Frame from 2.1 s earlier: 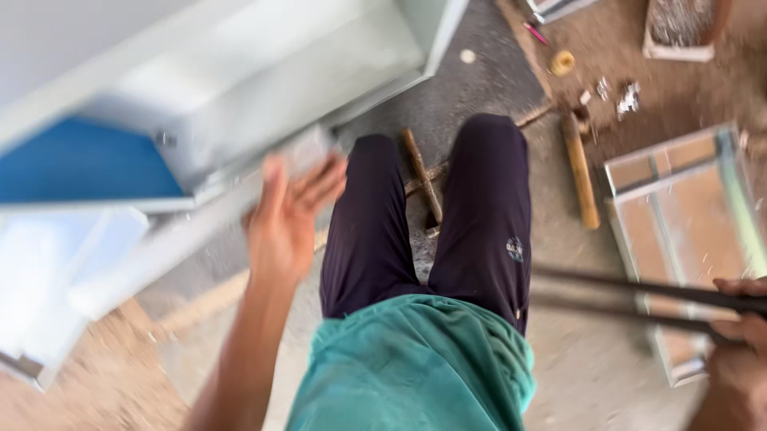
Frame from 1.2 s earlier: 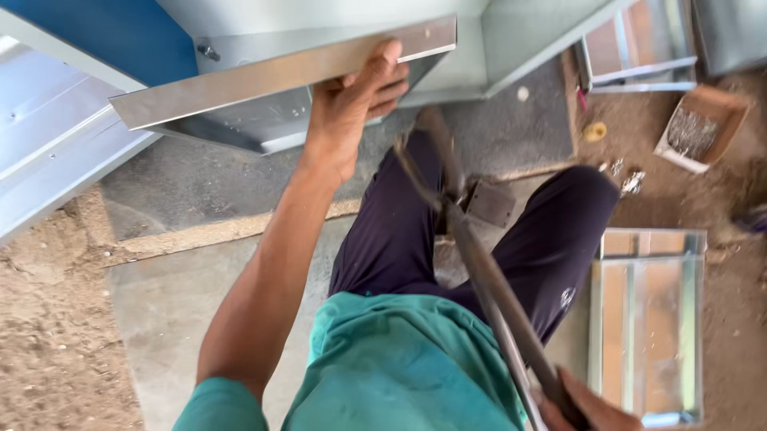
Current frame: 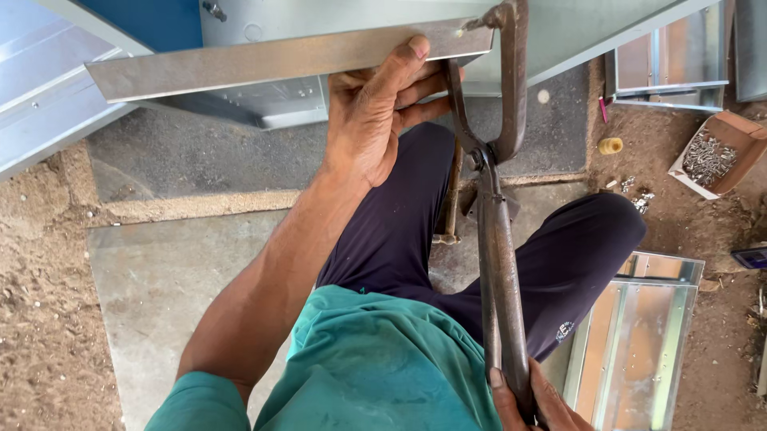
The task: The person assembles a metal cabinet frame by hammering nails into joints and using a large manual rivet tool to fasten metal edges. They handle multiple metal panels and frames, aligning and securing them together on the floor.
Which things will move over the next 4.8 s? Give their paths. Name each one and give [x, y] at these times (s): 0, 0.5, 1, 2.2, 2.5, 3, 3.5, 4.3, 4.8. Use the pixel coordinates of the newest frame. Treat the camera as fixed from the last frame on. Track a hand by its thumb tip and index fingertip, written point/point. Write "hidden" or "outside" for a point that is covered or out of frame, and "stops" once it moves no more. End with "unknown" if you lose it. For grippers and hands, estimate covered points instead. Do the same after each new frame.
long-handled iron rivet punch tool: [495, 221] [482, 205] [465, 281] [461, 299] [524, 249] [509, 226] [503, 221] [467, 295] [470, 243]
plain sheet-metal door panel: [288, 72] [285, 33] [256, 4] [646, 83] [636, 69] [598, 77] [598, 72] [435, 67] [312, 3]
left hand: [414, 58]/[424, 45] [412, 49]/[422, 49] [355, 2]/outside [445, 58]/[457, 56] [448, 58]/[459, 48] [448, 66]/[462, 62] [434, 89]/[448, 83] [410, 64]/[413, 38] [182, 83]/[161, 65]
right hand: [507, 373]/[532, 356] [485, 341]/[487, 313] [491, 346]/[522, 308] [515, 426]/[521, 430] outside/[569, 417] [514, 386]/[528, 367] [493, 367]/[508, 336] outside/[508, 427] [502, 338]/[506, 325]

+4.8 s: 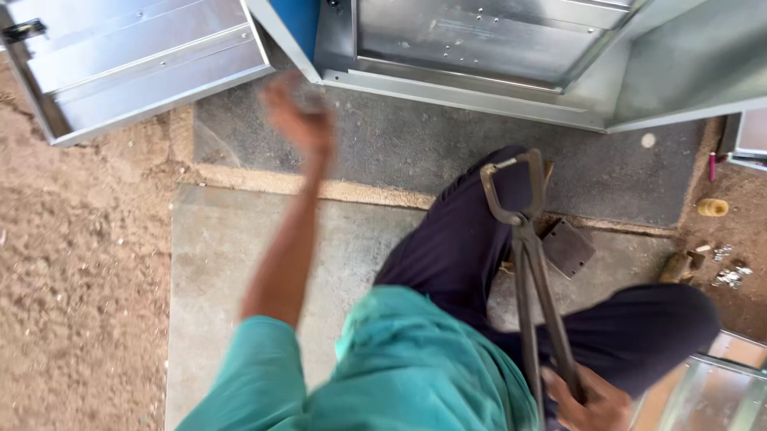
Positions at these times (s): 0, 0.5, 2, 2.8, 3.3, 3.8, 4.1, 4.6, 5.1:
long-handled iron rivet punch tool: [533, 273] [530, 273] [580, 273] [586, 269] [585, 262] [567, 251] [563, 329] [625, 381] [521, 324]
sheet-metal door panel with two small latches: [138, 54] [201, 136] [472, 141] [479, 156] [467, 158] [445, 124] [446, 91] [494, 168] [725, 173]
left hand: [305, 76]/[295, 60] [304, 196]/[292, 194] [549, 96]/[552, 94] [577, 90]/[572, 68] [562, 113]/[559, 93] [541, 100]/[529, 83] [500, 44]/[539, 48] [318, 129]/[339, 120] [499, 124]/[513, 124]
right hand: [551, 376]/[556, 364] [553, 372]/[552, 355] outside outside [556, 410]/[590, 400] [540, 409]/[560, 370] [545, 426]/[579, 386] [579, 183]/[635, 147] [524, 421]/[542, 403]

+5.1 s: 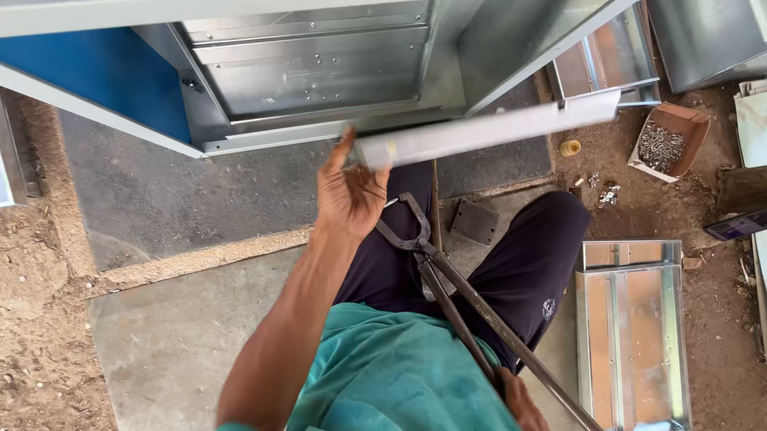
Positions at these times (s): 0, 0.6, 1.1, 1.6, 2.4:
long-handled iron rivet punch tool: [461, 299] [478, 242] [468, 226] [458, 214] [526, 304]
sheet-metal door panel with two small latches: [485, 129] [486, 93] [477, 97] [497, 90] [315, 73]
left hand: [349, 144]/[364, 140] [351, 106]/[364, 99] [353, 113]/[365, 104] [357, 155]/[333, 143] [366, 43]/[374, 31]
right hand: [495, 383]/[504, 360] [554, 403]/[571, 382] [514, 369]/[524, 346] [482, 337]/[483, 307] [515, 372]/[513, 364]

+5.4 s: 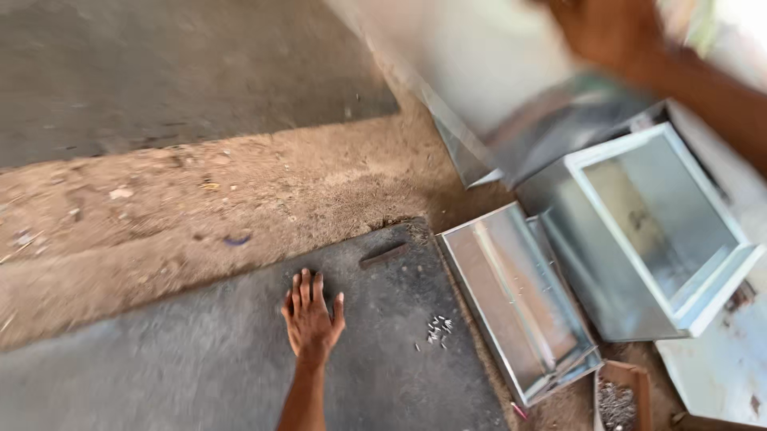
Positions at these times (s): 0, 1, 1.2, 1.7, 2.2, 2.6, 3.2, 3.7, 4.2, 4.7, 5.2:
shiny open metal cabinet body: [503, 66] outside outside outside outside outside outside outside outside outside outside
left hand: [340, 290]/[319, 272] outside outside outside outside outside outside outside outside outside [318, 264]/[309, 245]
right hand: [530, 38]/[584, 45] outside outside outside outside outside outside outside outside outside unknown

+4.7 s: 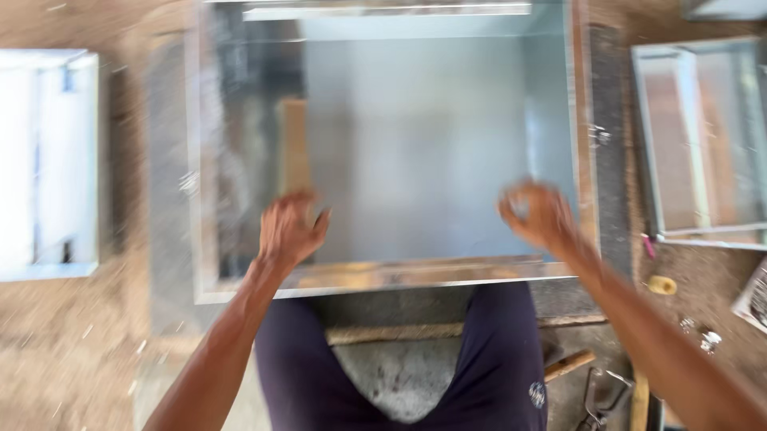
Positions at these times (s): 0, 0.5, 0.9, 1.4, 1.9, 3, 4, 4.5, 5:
shiny open metal cabinet body: [389, 150] [410, 134] [373, 143] [390, 164] stops
plain sheet-metal door panel: [42, 165] [42, 165] [42, 165] [42, 165] outside [317, 130] [315, 158] [383, 177] [391, 177]
left hand: [331, 208]/[319, 199] [499, 24]/outside [530, 28]/outside [118, 165]/[48, 155] outside [220, 205]/[192, 180] [333, 295]/[331, 284] [292, 217]/[287, 224] [272, 207]/[271, 207]

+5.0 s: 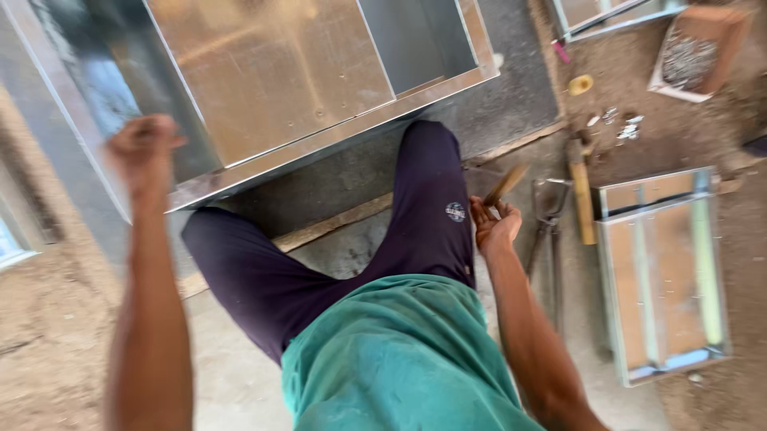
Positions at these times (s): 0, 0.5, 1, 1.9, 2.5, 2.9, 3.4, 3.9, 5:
plain sheet-metal door panel: [270, 60] [270, 60] [270, 60] [263, 1] [169, 37] [197, 80] stops
sheet-metal door panel with sliding bolt: [663, 275] [663, 275] [663, 275] [663, 275] [663, 275] [663, 275] [688, 271] [674, 255] outside
small wooden-handled hammer: [501, 194] [400, 226] [167, 212] outside [287, 38] [475, 157] [488, 195] [488, 195] hidden
left hand: [163, 122]/[164, 124] [103, 103]/[88, 105] [124, 105]/[61, 87] [99, 111]/[51, 86] [98, 124]/[57, 92] [166, 188]/[123, 175] [438, 156]/[439, 138] [493, 221]/[492, 209] [265, 42]/[245, 32]
right hand: [501, 199]/[487, 194] [431, 208]/[413, 217] [266, 189]/[222, 194] [368, 33]/[397, 15] [295, 79]/[311, 67] [467, 179]/[478, 187] [571, 235]/[608, 241] [688, 299]/[698, 310] outside

